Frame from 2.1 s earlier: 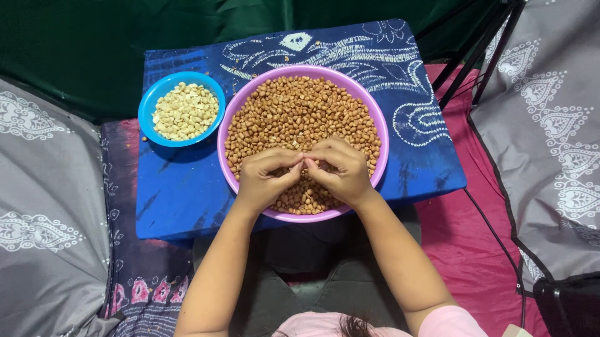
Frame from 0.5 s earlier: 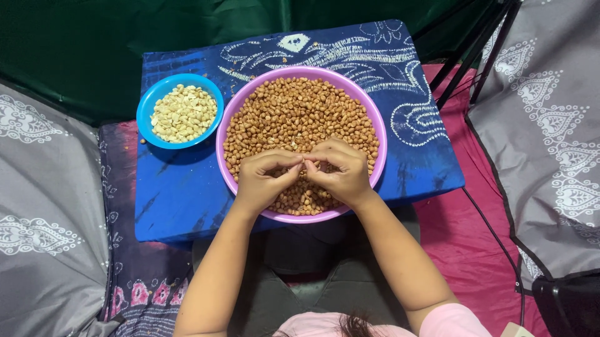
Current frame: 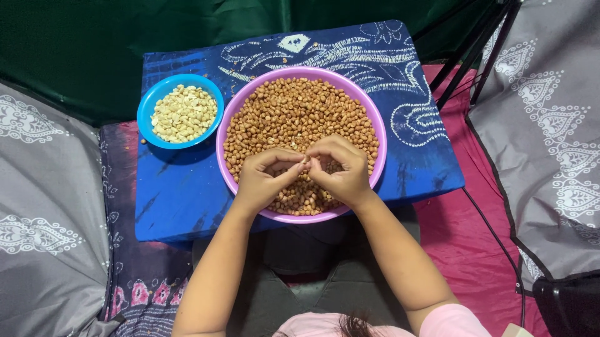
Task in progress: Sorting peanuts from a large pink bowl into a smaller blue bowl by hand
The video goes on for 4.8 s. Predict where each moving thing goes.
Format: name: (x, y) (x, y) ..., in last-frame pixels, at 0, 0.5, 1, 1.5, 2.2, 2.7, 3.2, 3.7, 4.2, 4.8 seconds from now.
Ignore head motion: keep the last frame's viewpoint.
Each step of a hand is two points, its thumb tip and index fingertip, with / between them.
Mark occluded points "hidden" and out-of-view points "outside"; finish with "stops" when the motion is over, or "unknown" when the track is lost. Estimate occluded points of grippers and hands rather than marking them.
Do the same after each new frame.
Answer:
peanut: (306, 160) (303, 156) (299, 158) (302, 162) (303, 161) (296, 159) (303, 156) (297, 157) (300, 159) (297, 151)
left hand: (303, 167)/(304, 157) (299, 163)/(300, 154) (299, 162)/(300, 152) (300, 165)/(300, 158) (301, 167)/(302, 154) (297, 164)/(302, 151) (302, 162)/(302, 151) (300, 161)/(300, 150) (303, 164)/(303, 158) (297, 157)/(296, 152)
right hand: (308, 157)/(306, 154) (313, 154)/(308, 157) (305, 157)/(302, 157) (302, 159)/(304, 163) (307, 156)/(308, 158) (328, 150)/(320, 154) (304, 156)/(306, 154) (313, 147)/(309, 147) (302, 158)/(302, 156) (299, 157)/(299, 148)

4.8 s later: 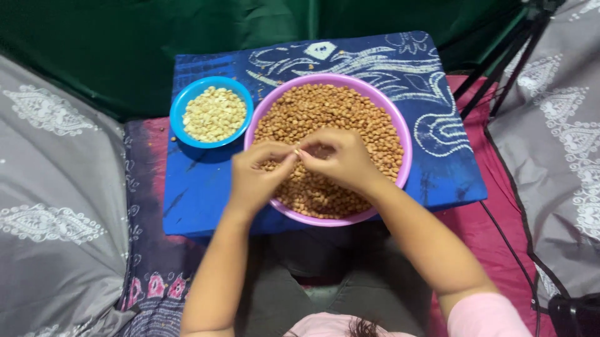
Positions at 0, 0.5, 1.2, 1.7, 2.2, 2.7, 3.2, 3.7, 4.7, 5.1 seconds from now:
left hand: (296, 157)/(296, 152) (269, 128)/(270, 124) (298, 163)/(305, 158) (314, 196)/(311, 184) (305, 168)/(304, 162) (317, 202)/(325, 192) (313, 156)/(311, 152) (329, 201)/(329, 199) (316, 210)/(310, 207) (312, 182)/(308, 180)
right hand: (298, 157)/(298, 148) (288, 123)/(288, 121) (310, 145)/(306, 144) (337, 176)/(336, 163) (312, 168)/(311, 161) (343, 200)/(339, 186) (324, 156)/(323, 148) (344, 203)/(339, 195) (325, 211)/(325, 207) (321, 184)/(322, 180)

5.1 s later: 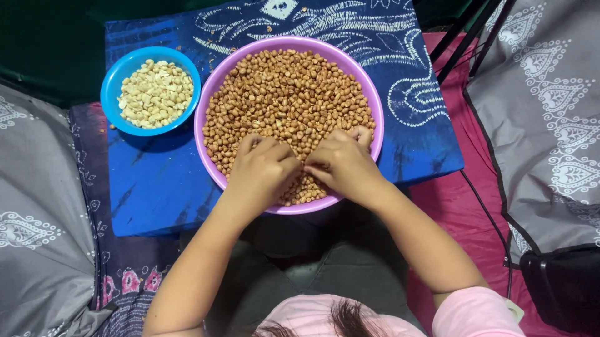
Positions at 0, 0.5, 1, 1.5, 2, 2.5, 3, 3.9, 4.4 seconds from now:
peanut: hidden hidden hidden hidden hidden (289, 152) (296, 152) (301, 150) (306, 155)
left hand: (298, 169)/(295, 167) (275, 162)/(270, 138) (282, 140)/(280, 135) (297, 160)/(298, 153) (304, 143)/(306, 139) (285, 154)/(288, 147) (297, 156)/(294, 148) (300, 157)/(301, 149) (303, 159)/(306, 155)
right hand: (308, 171)/(309, 167) (340, 140)/(343, 114) (311, 148)/(308, 144) (324, 152)/(324, 146) (311, 153)/(308, 145) (294, 154)/(286, 150) (299, 154)/(297, 147) (300, 152)/(300, 150) (302, 158)/(303, 157)

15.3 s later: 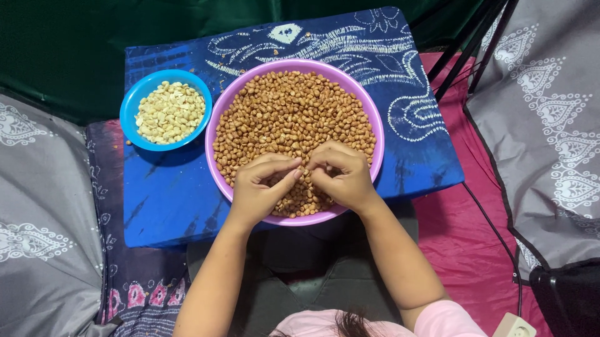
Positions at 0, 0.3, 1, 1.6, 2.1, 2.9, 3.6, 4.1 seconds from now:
right hand: (313, 164)/(308, 169) (305, 164)/(302, 165) (305, 165)/(305, 168) (304, 166)/(302, 164) (311, 160)/(307, 166) (305, 165)/(306, 169) (306, 162)/(304, 163) (299, 172)/(300, 164)

